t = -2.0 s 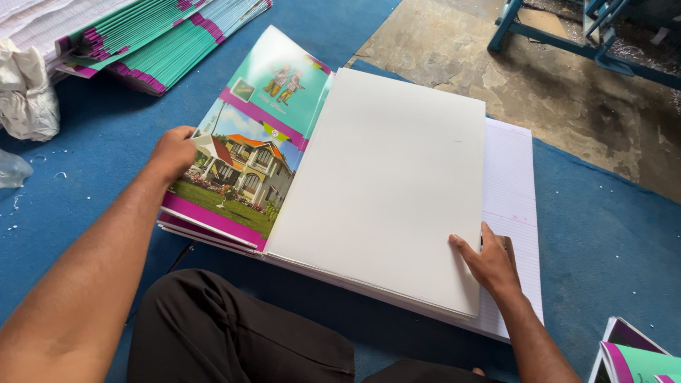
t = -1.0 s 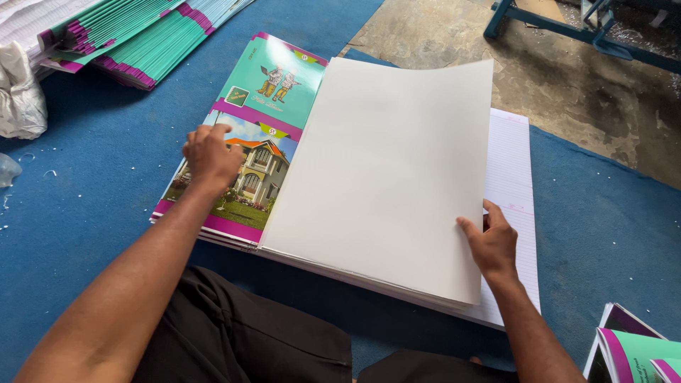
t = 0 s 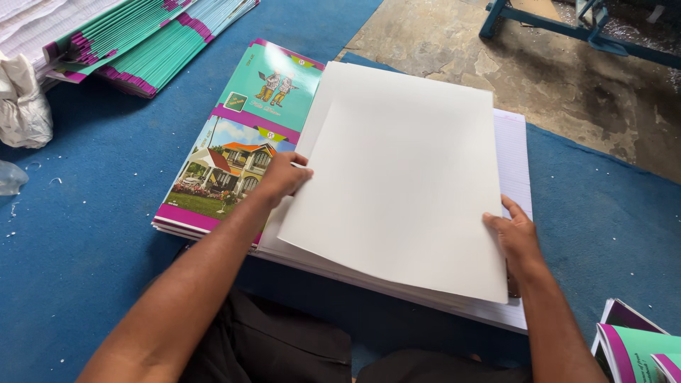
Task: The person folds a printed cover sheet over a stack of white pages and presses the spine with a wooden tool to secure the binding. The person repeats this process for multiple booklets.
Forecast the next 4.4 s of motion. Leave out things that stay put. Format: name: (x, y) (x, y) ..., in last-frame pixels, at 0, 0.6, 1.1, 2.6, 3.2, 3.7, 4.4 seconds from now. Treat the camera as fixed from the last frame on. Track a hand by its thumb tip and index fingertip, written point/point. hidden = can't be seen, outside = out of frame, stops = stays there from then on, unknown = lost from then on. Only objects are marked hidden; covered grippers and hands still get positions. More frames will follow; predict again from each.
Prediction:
printed cover sheet: (402, 191) (424, 190) (415, 181) (393, 156) (391, 159) (391, 159) (394, 153)
left hand: (311, 171)/(307, 165) (340, 185)/(333, 175) (339, 186)/(343, 169) (342, 167)/(331, 157) (335, 167)/(332, 159) (337, 168)/(335, 161) (368, 184)/(363, 172)
right hand: (487, 217)/(501, 198) (521, 195)/(519, 170) (450, 175)/(457, 151) (392, 157)/(416, 128) (389, 161)/(412, 133) (388, 165)/(411, 136) (388, 167)/(409, 146)

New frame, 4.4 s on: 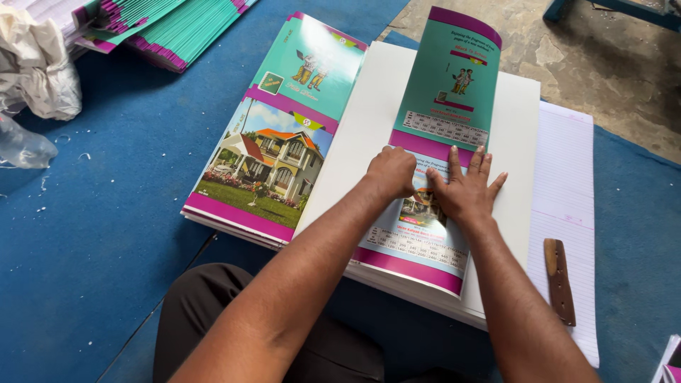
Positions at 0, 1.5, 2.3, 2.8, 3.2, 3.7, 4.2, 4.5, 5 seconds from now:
wooden creasing tool: (559, 282) (561, 281) (481, 205) (486, 144) (493, 107) (503, 80) (499, 86) (487, 113) (477, 188)
left hand: (407, 189)/(402, 175) (413, 226)/(411, 179) (413, 225)/(413, 177) (411, 224)/(413, 176) (410, 223)/(412, 177) (410, 220)/(409, 173) (410, 222)/(409, 174) (411, 219)/(411, 174) (416, 221)/(415, 173)
right hand: (430, 172)/(454, 150) (544, 281)/(562, 266) (479, 216)/(469, 189) (488, 156)/(482, 134) (496, 122)/(496, 99) (502, 94)/(508, 75) (498, 100)/(505, 81) (489, 128)/(489, 105) (476, 200)/(463, 176)

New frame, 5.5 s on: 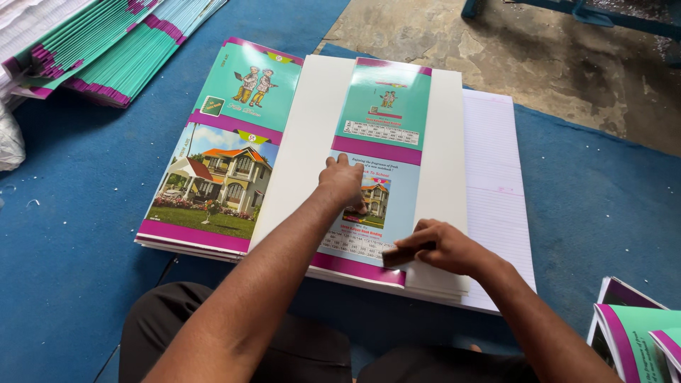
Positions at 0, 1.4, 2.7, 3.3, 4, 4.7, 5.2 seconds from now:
printed cover sheet: (376, 162) (364, 160) (243, 128) (220, 144) (224, 136) stops
printed cover sheet: hidden hidden (368, 173) (368, 173) (372, 170) (393, 182) (420, 181)
wooden creasing tool: (408, 254) (508, 256) (489, 242) stops
left hand: (364, 216)/(357, 173) (408, 207)/(385, 175) (192, 121)/(197, 117) (153, 163)/(145, 147) (227, 148)/(223, 135) (300, 169)/(298, 167) (330, 181)/(321, 178)
right hand: (418, 259)/(395, 246) (494, 220)/(507, 209) (448, 217)/(452, 215) (439, 215)/(474, 201) (457, 200)/(469, 187) (481, 202)/(488, 185) (519, 183)/(507, 165)

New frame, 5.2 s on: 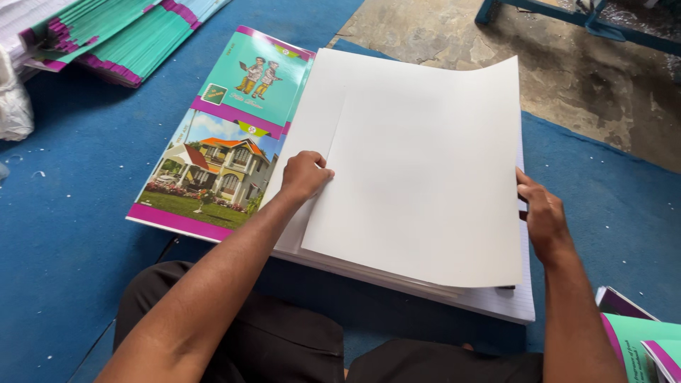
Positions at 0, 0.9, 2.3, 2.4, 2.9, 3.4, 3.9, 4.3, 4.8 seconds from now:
printed cover sheet: (424, 181) (409, 161) (385, 148) (384, 148) (381, 150) (381, 149) (382, 151) (380, 144) (382, 146)
left hand: (333, 175)/(324, 171) (337, 175)/(344, 167) (327, 157)/(324, 150) (326, 157)/(325, 151) (325, 159)/(327, 157) (324, 156)/(327, 152) (355, 167)/(360, 160) (366, 203)/(363, 163) (364, 207)/(357, 158)
right hand: (523, 188)/(511, 169) (400, 167)/(409, 145) (377, 153)/(395, 124) (376, 154)/(395, 124) (372, 154)/(392, 126) (371, 155)/(390, 127) (371, 157)/(388, 131) (372, 156)/(389, 132) (415, 155)/(418, 139)

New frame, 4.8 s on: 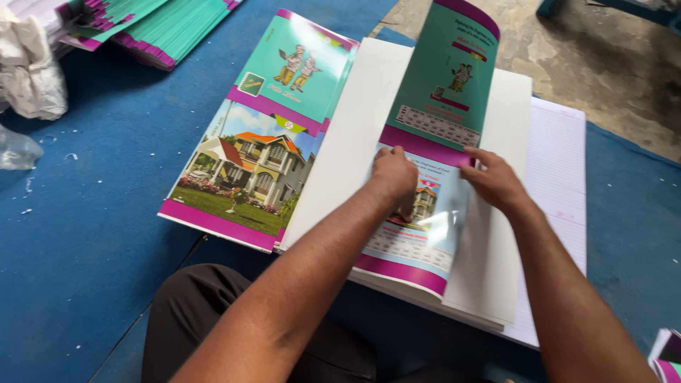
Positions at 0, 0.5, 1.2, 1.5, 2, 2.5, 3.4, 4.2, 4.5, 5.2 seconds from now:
printed cover sheet: (425, 154) (429, 158) (426, 157) (428, 156) (425, 159) (426, 161) (425, 160) (424, 160) (425, 162) (422, 168)
wooden creasing tool: (546, 273) (546, 273) (522, 208) (468, 210) (476, 147) (488, 106) (494, 80) (465, 181) (458, 246) (462, 288)
left hand: (405, 222)/(400, 167) (406, 226)/(403, 168) (407, 225)/(402, 166) (407, 224)/(403, 168) (404, 224)/(405, 163) (403, 225)/(404, 164) (401, 222)/(405, 164) (404, 224)/(404, 155) (406, 225)/(406, 156) (434, 218)/(430, 193)
right hand: (463, 169)/(465, 151) (544, 264)/(575, 248) (516, 210)/(511, 188) (471, 221)/(460, 194) (483, 162)/(474, 136) (491, 121)/(492, 96) (498, 99)/(495, 81) (468, 195)/(459, 169) (463, 255)/(443, 232) (471, 298)/(448, 274)

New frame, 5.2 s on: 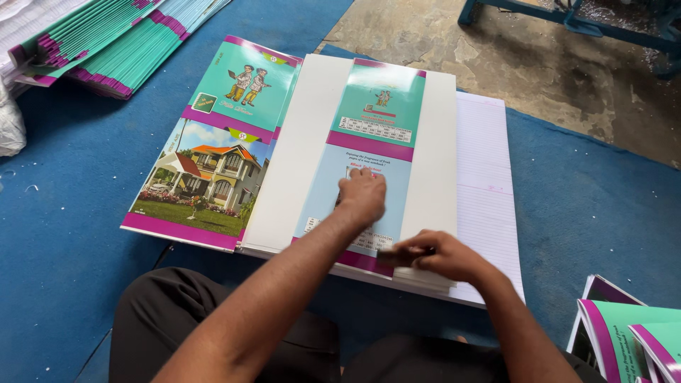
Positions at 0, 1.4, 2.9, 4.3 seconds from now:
printed cover sheet: (366, 160) (288, 125) (221, 133) (221, 133)
printed cover sheet: hidden (364, 173) (361, 166) (392, 171)
wooden creasing tool: (404, 256) (486, 237) stops
left hand: (380, 202)/(375, 181) (284, 113)/(277, 107) (204, 147)/(187, 137) (319, 184)/(313, 177)
right hand: (416, 266)/(395, 249) (437, 212)/(447, 211) (448, 202)/(458, 194) (465, 175)/(463, 160)

